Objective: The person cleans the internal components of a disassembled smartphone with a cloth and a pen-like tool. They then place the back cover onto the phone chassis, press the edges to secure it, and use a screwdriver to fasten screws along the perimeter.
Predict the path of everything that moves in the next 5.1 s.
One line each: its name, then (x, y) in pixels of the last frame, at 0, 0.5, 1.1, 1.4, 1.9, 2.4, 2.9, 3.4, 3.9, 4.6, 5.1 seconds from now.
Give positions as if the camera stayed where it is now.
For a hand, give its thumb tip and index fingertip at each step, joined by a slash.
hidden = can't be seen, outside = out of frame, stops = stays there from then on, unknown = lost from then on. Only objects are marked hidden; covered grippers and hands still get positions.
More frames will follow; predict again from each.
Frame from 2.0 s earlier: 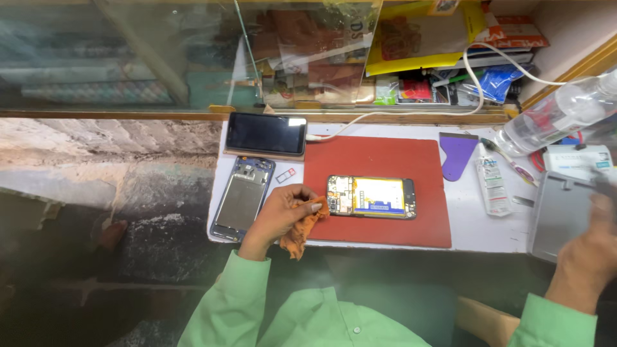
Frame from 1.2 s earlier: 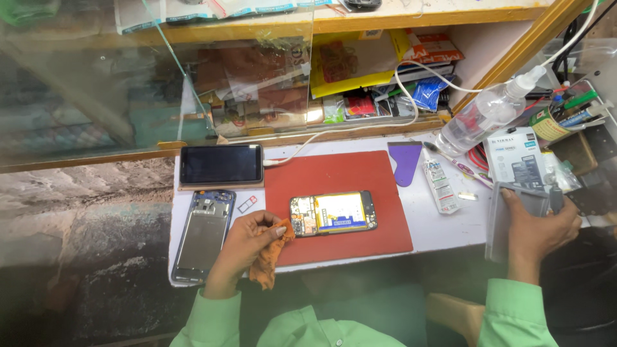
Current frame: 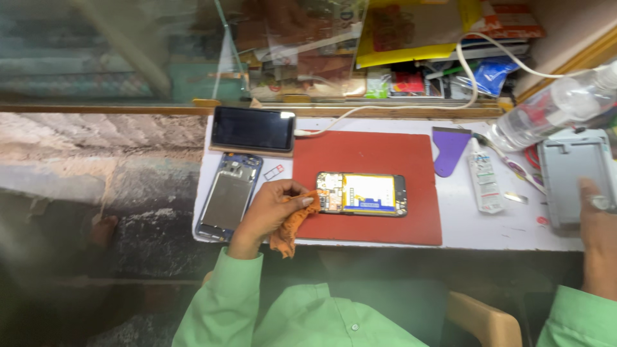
grey plastic tray: (576, 181) (582, 172) outside outside outside outside outside hidden hidden hidden hidden
white battery box: (584, 171) (584, 171) (584, 171) (584, 171) (584, 171) outside (411, 163) (385, 155) (385, 155) (385, 155) (404, 150)
grey pen-like screwdriver: (600, 203) (583, 204) outside outside (587, 199) (519, 198) (453, 196) (427, 187) (425, 187) (426, 188) (434, 179)
right hand: (587, 186)/(590, 187) (539, 202)/(601, 190) (588, 191)/outside outside outside (564, 202)/(605, 201) (424, 196)/(419, 182) (396, 183)/(394, 169) (392, 184)/(391, 169) (393, 183)/(392, 167) (415, 169)/(397, 158)

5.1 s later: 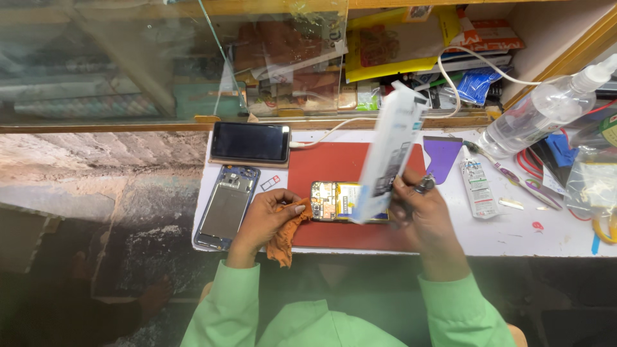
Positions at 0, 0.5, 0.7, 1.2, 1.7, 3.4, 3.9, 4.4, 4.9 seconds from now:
white battery box: (389, 156) (398, 175) (393, 175) (368, 167) (368, 165) hidden hidden hidden hidden
grey pen-like screwdriver: (425, 184) (425, 188) (425, 189) (425, 193) (424, 192) hidden (390, 238) (369, 237) (373, 249)
left hand: (302, 206)/(303, 205) (302, 206)/(304, 205) (302, 206)/(304, 204) (304, 206)/(305, 204) (303, 207)/(305, 206) (305, 211)/(307, 210) (309, 217)/(311, 218) stops
right hand: (405, 175)/(389, 166) (396, 184)/(348, 201) (391, 184)/(345, 198) (390, 180)/(385, 180) (390, 182)/(386, 179) (499, 218)/(505, 194) (387, 241)/(392, 221) (360, 242)/(375, 221) (358, 250)/(361, 234)

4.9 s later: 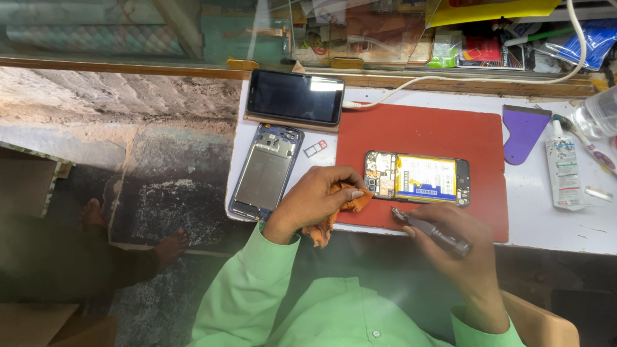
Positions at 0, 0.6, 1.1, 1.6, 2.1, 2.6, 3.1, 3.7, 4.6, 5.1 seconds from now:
orange cloth: (330, 218) (340, 208) (341, 207) (336, 212) (343, 206) (343, 205) (340, 209) (344, 204) (342, 208) (335, 211)
grey pen-like screwdriver: (431, 230) (412, 215) (410, 215) (414, 217) (410, 217) (410, 216) (418, 211) (408, 213) (406, 213) (415, 212)
left hand: (360, 190)/(361, 190) (363, 185)/(360, 184) (365, 185)/(360, 184) (363, 184)/(359, 182) (366, 184)/(361, 186) (367, 185)/(362, 182) (362, 179)/(359, 177) stops
right hand: (412, 229)/(418, 212) (392, 210)/(398, 194) (389, 211)/(393, 193) (395, 211)/(400, 195) (390, 211)/(394, 195) (391, 210)/(394, 194) (396, 206)/(402, 192) (387, 205)/(392, 189) (385, 206)/(391, 189) (396, 205)/(400, 191)

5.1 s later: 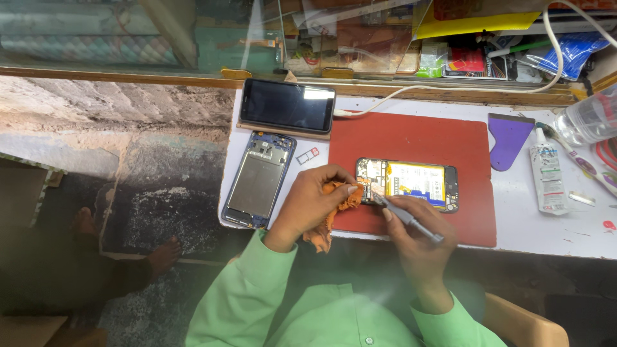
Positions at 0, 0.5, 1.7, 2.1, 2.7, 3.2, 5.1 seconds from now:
orange cloth: (330, 218) (338, 211) (380, 217) (579, 181) (588, 161) (605, 154) (601, 163)
grey pen-like screwdriver: (408, 219) (398, 219) (433, 223) outside (607, 162) (577, 164) (588, 164)
blue phone back frame: (258, 180) (258, 180) (258, 180) (258, 180) (258, 180) (258, 180) (278, 168)
left hand: (354, 186)/(354, 184) (357, 189)/(355, 187) (384, 211)/(384, 202) (385, 213)/(374, 161) (378, 200)/(380, 160) (382, 201)/(381, 161) (280, 191)/(255, 156)
right hand: (389, 212)/(393, 198) (381, 212)/(385, 197) (413, 224)/(412, 216) (590, 188)/(598, 176) (587, 165)/(608, 156) (594, 174)/(601, 166) (579, 230)/(598, 192)

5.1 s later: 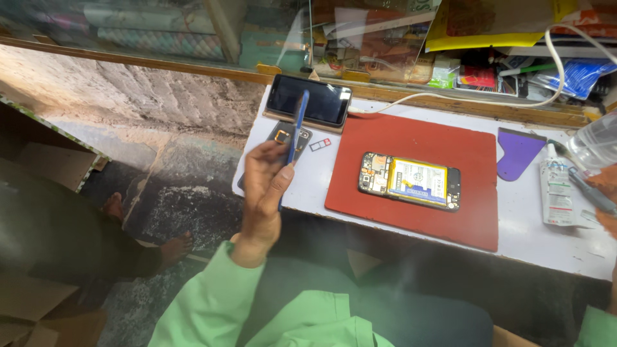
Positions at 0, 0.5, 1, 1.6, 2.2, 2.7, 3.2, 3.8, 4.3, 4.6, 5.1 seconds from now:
opened smartphone with exposed battery: (410, 181) (410, 181) (410, 181) (387, 179) (384, 179) (402, 182) (404, 184) stops
blue phone back frame: (292, 149) (433, 182) (492, 161) (437, 181) (422, 178) (406, 176) stops
left hand: (291, 170)/(275, 142) (438, 226)/(417, 165) (386, 189)/(378, 143) (365, 205)/(362, 146) (365, 205)/(363, 147) (365, 204)/(362, 147) (365, 204)/(367, 151) (364, 203)/(370, 169) (365, 203)/(365, 155) (363, 206)/(364, 151) (368, 203)/(371, 168)
right hand: (562, 234)/(581, 201) (443, 252)/(452, 209) (483, 219)/(503, 180) (455, 220)/(464, 181) (450, 218)/(447, 177) (438, 213)/(432, 175) (435, 215)/(427, 179) (434, 216)/(424, 179) (435, 211)/(431, 174) (434, 214)/(430, 180) (432, 213)/(426, 184)

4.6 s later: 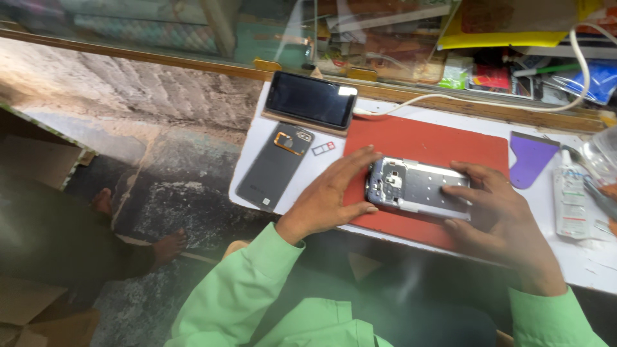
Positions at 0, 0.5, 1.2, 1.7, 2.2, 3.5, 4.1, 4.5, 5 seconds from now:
opened smartphone with exposed battery: (418, 190) (421, 189) (430, 169) (426, 170) (429, 179) (426, 184) (413, 172) (422, 173) (412, 174)
blue phone back frame: (419, 187) (421, 186) (431, 164) (426, 167) (429, 176) (426, 181) (412, 168) (421, 169) (411, 170)
left hand: (374, 213)/(379, 155) (380, 210)/(385, 173) (385, 183)/(391, 149) (389, 166)/(396, 150) (386, 172)/(393, 157) (386, 183)/(393, 162) (395, 180)/(397, 154) (394, 179)/(403, 159) (388, 173)/(394, 161)
right hand: (451, 225)/(447, 188) (448, 223)/(443, 192) (467, 188)/(457, 163) (473, 190)/(464, 170) (466, 204)/(458, 179) (454, 213)/(434, 176) (431, 185)/(432, 164) (447, 184)/(454, 164) (429, 187)/(437, 167)

